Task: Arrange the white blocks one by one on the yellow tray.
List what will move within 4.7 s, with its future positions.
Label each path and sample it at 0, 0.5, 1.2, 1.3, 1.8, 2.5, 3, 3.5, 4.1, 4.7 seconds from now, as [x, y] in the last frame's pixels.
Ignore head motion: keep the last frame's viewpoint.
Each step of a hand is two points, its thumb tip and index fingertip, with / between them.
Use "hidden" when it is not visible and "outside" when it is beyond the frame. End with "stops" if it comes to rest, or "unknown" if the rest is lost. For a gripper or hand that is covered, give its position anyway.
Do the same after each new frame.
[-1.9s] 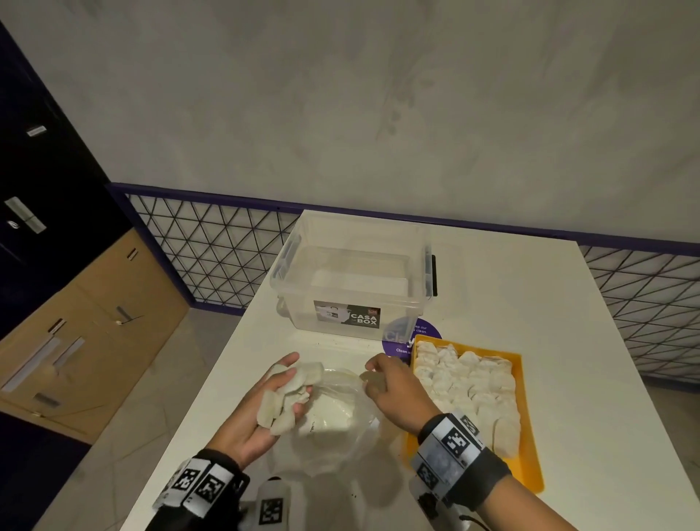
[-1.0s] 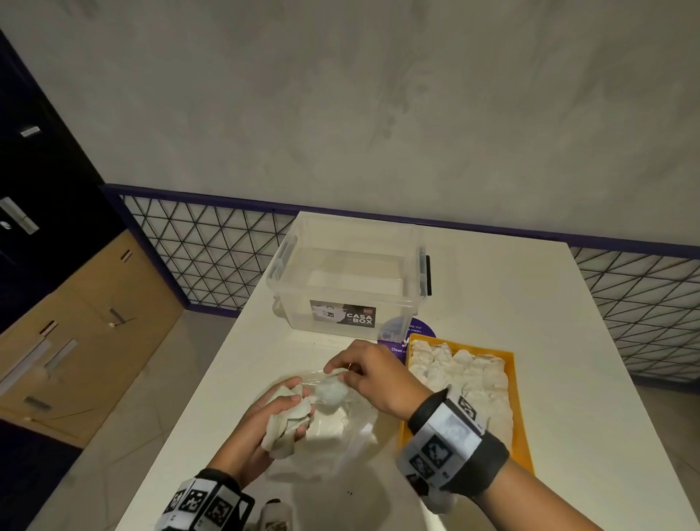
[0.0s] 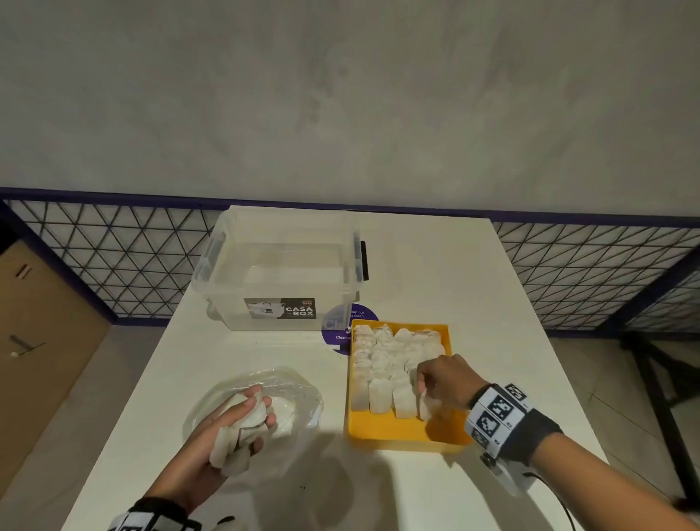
handful of white blocks: [241, 434] [253, 429] [255, 420] [255, 420] [250, 423] [249, 421] [256, 420] [258, 421] [251, 427] [245, 427]
white block: hidden hidden [263, 386] [268, 381] [300, 346] [441, 408] [444, 402] hidden hidden hidden
white block: hidden hidden hidden hidden hidden hidden hidden hidden [272, 399] [277, 382]
left hand: [251, 389]/[263, 387] [264, 409]/[276, 384] [264, 382]/[281, 375] [260, 379]/[282, 376] [264, 393]/[271, 374] [258, 391]/[274, 380] [261, 395]/[280, 380] [261, 387]/[284, 381] [268, 408]/[283, 384] [258, 397]/[272, 382]
right hand: [432, 387]/[419, 393] [416, 372]/[407, 364] [272, 387]/[266, 375] [274, 368]/[269, 361] [304, 335]/[296, 333] [448, 391]/[441, 387] [470, 426]/[464, 400] [375, 376]/[370, 356] [277, 375]/[274, 378] [287, 373]/[284, 366]

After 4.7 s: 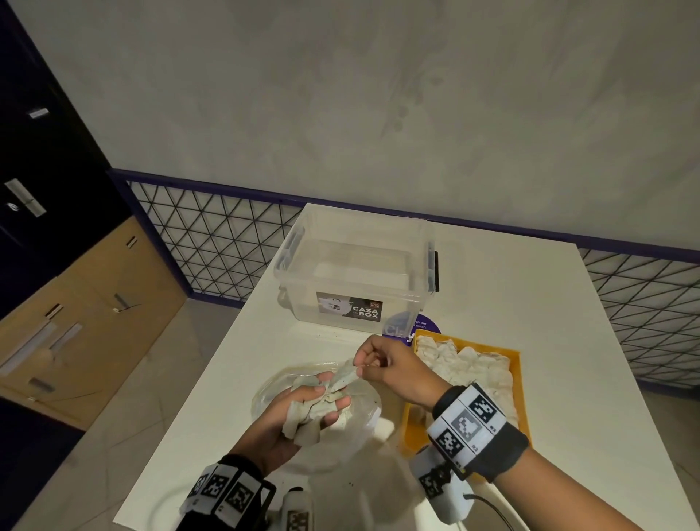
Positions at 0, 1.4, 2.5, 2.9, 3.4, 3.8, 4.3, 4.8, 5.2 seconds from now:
white block: [343, 377] [336, 388] [432, 397] [420, 414] hidden hidden hidden [421, 417] [421, 417]
white block: hidden hidden hidden hidden hidden [319, 383] [333, 359] [436, 400] [441, 418]
left hand: [325, 387]/[337, 375] [318, 387]/[318, 373] [313, 394]/[326, 377] [317, 401]/[334, 383] [325, 394]/[340, 386] [319, 384]/[340, 384] [328, 395]/[334, 378] [330, 399]/[339, 384] [331, 401]/[341, 390]
right hand: [354, 370]/[353, 363] [324, 391]/[324, 374] [435, 379]/[431, 379] [426, 391]/[417, 391] [339, 394]/[322, 373] [326, 362]/[322, 358] [336, 346]/[332, 344] [436, 384]/[432, 381] [447, 394]/[437, 397]

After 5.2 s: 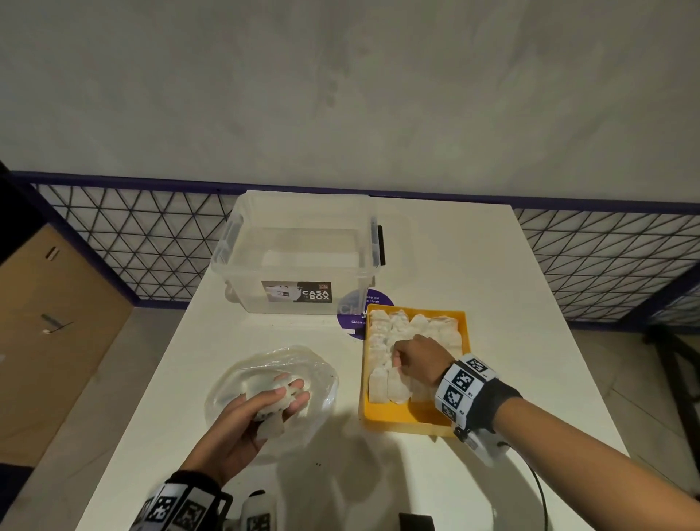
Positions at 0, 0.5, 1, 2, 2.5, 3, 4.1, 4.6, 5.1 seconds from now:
handful of white blocks: [273, 407] [277, 402] [270, 401] [273, 404] [268, 406] [271, 407] [288, 399] [275, 408] [271, 410]
white block: hidden hidden [278, 383] [283, 379] [282, 368] [379, 353] hidden hidden hidden
white block: hidden hidden hidden hidden hidden hidden [273, 379] [276, 367] [285, 361]
left hand: [284, 389]/[295, 376] [291, 381]/[303, 373] [255, 362]/[291, 367] [277, 377]/[290, 361] [268, 373]/[290, 375] [276, 392]/[291, 373] [297, 403]/[314, 386] [275, 380]/[298, 375] [281, 382]/[294, 385]
right hand: [402, 362]/[393, 366] [310, 367]/[298, 356] [288, 371]/[289, 373] [291, 376]/[286, 361] [283, 356]/[282, 351] [386, 346]/[385, 341] [286, 364]/[277, 349] [292, 360]/[288, 346] [274, 355]/[271, 351]

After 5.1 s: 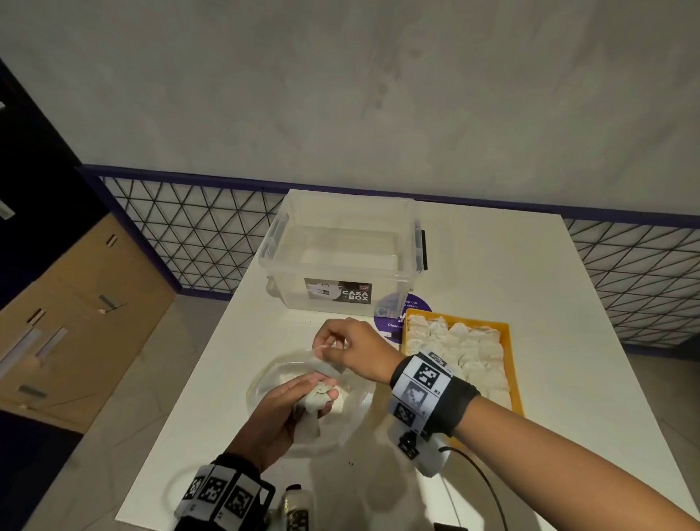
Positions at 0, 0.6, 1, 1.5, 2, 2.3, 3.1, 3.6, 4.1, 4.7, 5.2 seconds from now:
handful of white blocks: [312, 405] [319, 398] [331, 387] [333, 384] [323, 399] [312, 385] [319, 390] [308, 391] [293, 396] [298, 400] [301, 400]
white block: [330, 358] [411, 355] [477, 413] [476, 408] hidden hidden hidden [476, 409] stops
white block: hidden hidden hidden hidden hidden [324, 371] [324, 416] [324, 416] hidden hidden [323, 425]
left hand: [323, 379]/[334, 382] [329, 395]/[334, 367] [336, 390]/[347, 362] [339, 382]/[348, 360] [330, 373]/[338, 354] [318, 373]/[326, 353] [323, 362]/[340, 362] [308, 385]/[312, 367] [295, 403]/[294, 388] [305, 386]/[312, 378] [308, 389]/[314, 378]
right hand: [317, 351]/[314, 347] [422, 347]/[411, 340] [490, 399]/[477, 400] [471, 382]/[460, 362] [341, 423]/[324, 385] [326, 366]/[325, 359] [339, 365]/[330, 357] [339, 388]/[334, 393] [334, 406]/[332, 406] [346, 443]/[352, 435] [330, 399]/[321, 400]

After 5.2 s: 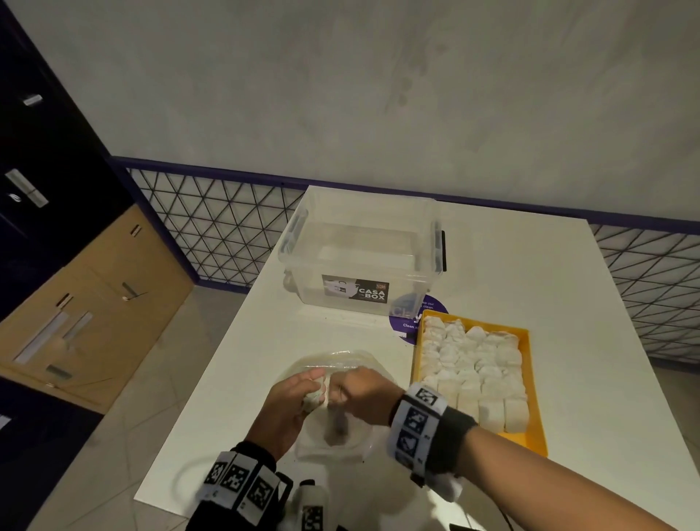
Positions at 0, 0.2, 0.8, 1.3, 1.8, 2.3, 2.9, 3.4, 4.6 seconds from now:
handful of white blocks: [315, 395] [314, 394] [322, 390] [333, 391] [345, 390] [348, 392] [331, 389] [333, 394] [342, 397]
white block: [337, 422] [339, 382] [348, 369] [389, 359] [520, 428] [515, 417] [522, 420] stops
white block: hidden hidden hidden hidden hidden hidden [343, 381] [360, 366] [427, 402]
left hand: [323, 384]/[328, 374] [319, 387]/[332, 371] [338, 367]/[340, 366] [338, 398]/[348, 371] [349, 393]/[361, 380] [355, 385]/[367, 384] [338, 368]/[356, 376] [349, 372]/[354, 365] [345, 406]/[357, 369]
right hand: [343, 396]/[335, 396] [353, 376]/[343, 367] [347, 345]/[352, 353] [384, 341]/[376, 335] [527, 404]/[514, 401] [523, 440]/[513, 406] [341, 374]/[342, 371] [360, 350]/[358, 349] [431, 381]/[425, 374]

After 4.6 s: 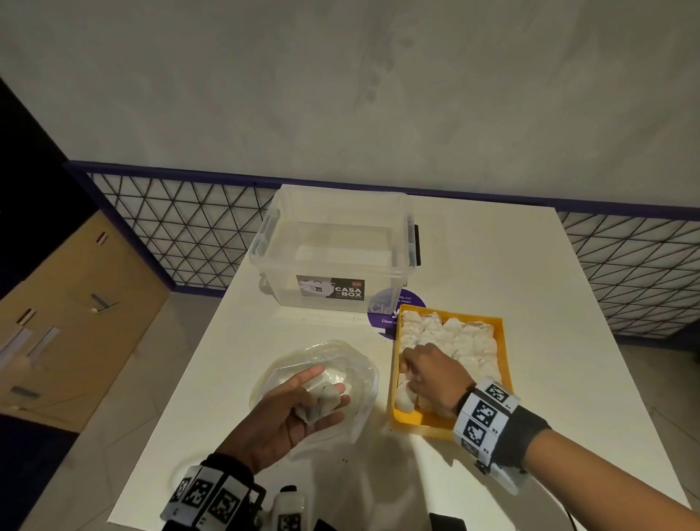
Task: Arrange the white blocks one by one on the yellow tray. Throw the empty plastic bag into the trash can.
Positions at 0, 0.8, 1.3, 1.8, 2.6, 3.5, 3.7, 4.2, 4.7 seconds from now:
clear plastic bag: [323, 394] [323, 394] [323, 394] [323, 394] [323, 394] [323, 394] [323, 394] [294, 334] [117, 343]
white block: hidden [318, 371] [322, 376] [412, 352] [428, 404] [430, 409] [430, 409] hidden hidden
left hand: [323, 408]/[334, 369] [303, 356]/[330, 359] [316, 389]/[315, 362] [342, 373]/[351, 359] [391, 421]/[398, 400] [406, 369]/[398, 368] [320, 338]/[314, 313] [269, 346]/[271, 330] [249, 333]/[275, 325]
right hand: [409, 376]/[403, 369] [323, 368]/[323, 369] [328, 366]/[326, 360] [422, 341]/[410, 335] [437, 382]/[433, 377] [442, 373]/[432, 362] [441, 362]/[428, 339] [339, 410]/[347, 296] [242, 348]/[240, 322]

